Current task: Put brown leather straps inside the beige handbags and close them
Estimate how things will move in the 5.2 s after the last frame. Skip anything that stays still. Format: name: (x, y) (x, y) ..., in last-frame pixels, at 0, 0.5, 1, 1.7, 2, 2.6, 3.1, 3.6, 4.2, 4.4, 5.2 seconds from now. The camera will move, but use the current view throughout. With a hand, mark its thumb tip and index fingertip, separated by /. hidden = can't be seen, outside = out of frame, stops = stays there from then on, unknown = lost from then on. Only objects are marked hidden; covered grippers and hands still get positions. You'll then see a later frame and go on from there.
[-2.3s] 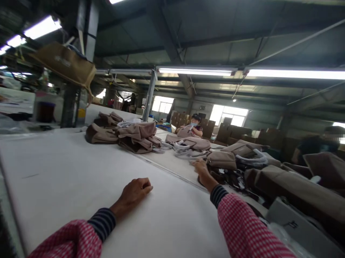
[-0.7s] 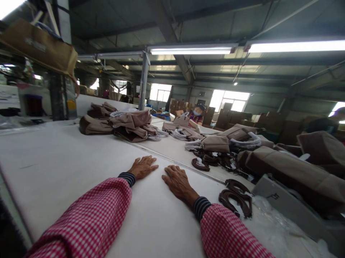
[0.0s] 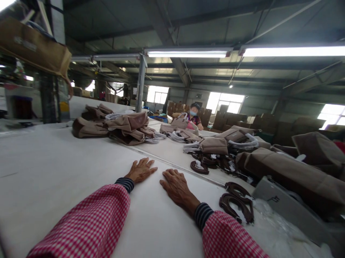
beige handbag with brown trim: hidden hidden hidden (147, 132) (147, 132) (147, 132) (147, 132) (150, 133) (151, 125) (152, 124) (148, 134)
left hand: (156, 168)/(153, 161) (156, 168)/(153, 161) (155, 168)/(153, 161) (155, 155)/(154, 155) (156, 158)/(156, 159) (156, 159)/(157, 155) (157, 157)/(157, 156) (158, 165)/(157, 160) (156, 157)/(157, 156) (155, 154)/(157, 150) (147, 144)/(148, 143)
right hand: (161, 182)/(163, 179) (161, 182)/(163, 179) (161, 182)/(163, 180) (162, 187)/(162, 176) (167, 172)/(165, 170) (158, 136)/(158, 135) (163, 139)/(162, 134) (163, 139)/(162, 138) (177, 127)/(176, 129) (179, 128)/(180, 131) (175, 133)/(175, 136)

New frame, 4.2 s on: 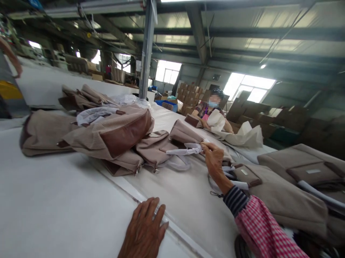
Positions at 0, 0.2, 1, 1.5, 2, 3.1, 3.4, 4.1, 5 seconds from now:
beige handbag with brown trim: (193, 138) (193, 138) (191, 150) (190, 247) (180, 251) (207, 145) (206, 140) stops
beige handbag with brown trim: (156, 149) (158, 160) (150, 167) (131, 181) (130, 182) (147, 185) (148, 185) (140, 227) (139, 257)
beige handbag with brown trim: (112, 133) (112, 133) (112, 133) (112, 133) (112, 133) (112, 133) (112, 133) (112, 133) (61, 153)
beige handbag with brown trim: (123, 163) (123, 163) (123, 163) hidden hidden hidden hidden hidden (51, 192)
left hand: (164, 217)/(165, 207) (162, 214)/(166, 200) (145, 200)/(149, 195) (157, 197)/(156, 205) (160, 195)/(160, 197) (174, 219)/(173, 209) (170, 245)/(175, 211) outside unknown
right hand: (203, 143)/(199, 144) (212, 153)/(210, 155) (200, 156)/(198, 159) outside outside/(174, 215) (211, 164)/(210, 157) (193, 172)/(192, 164) (200, 231)/(193, 232) (74, 197)/(80, 187)

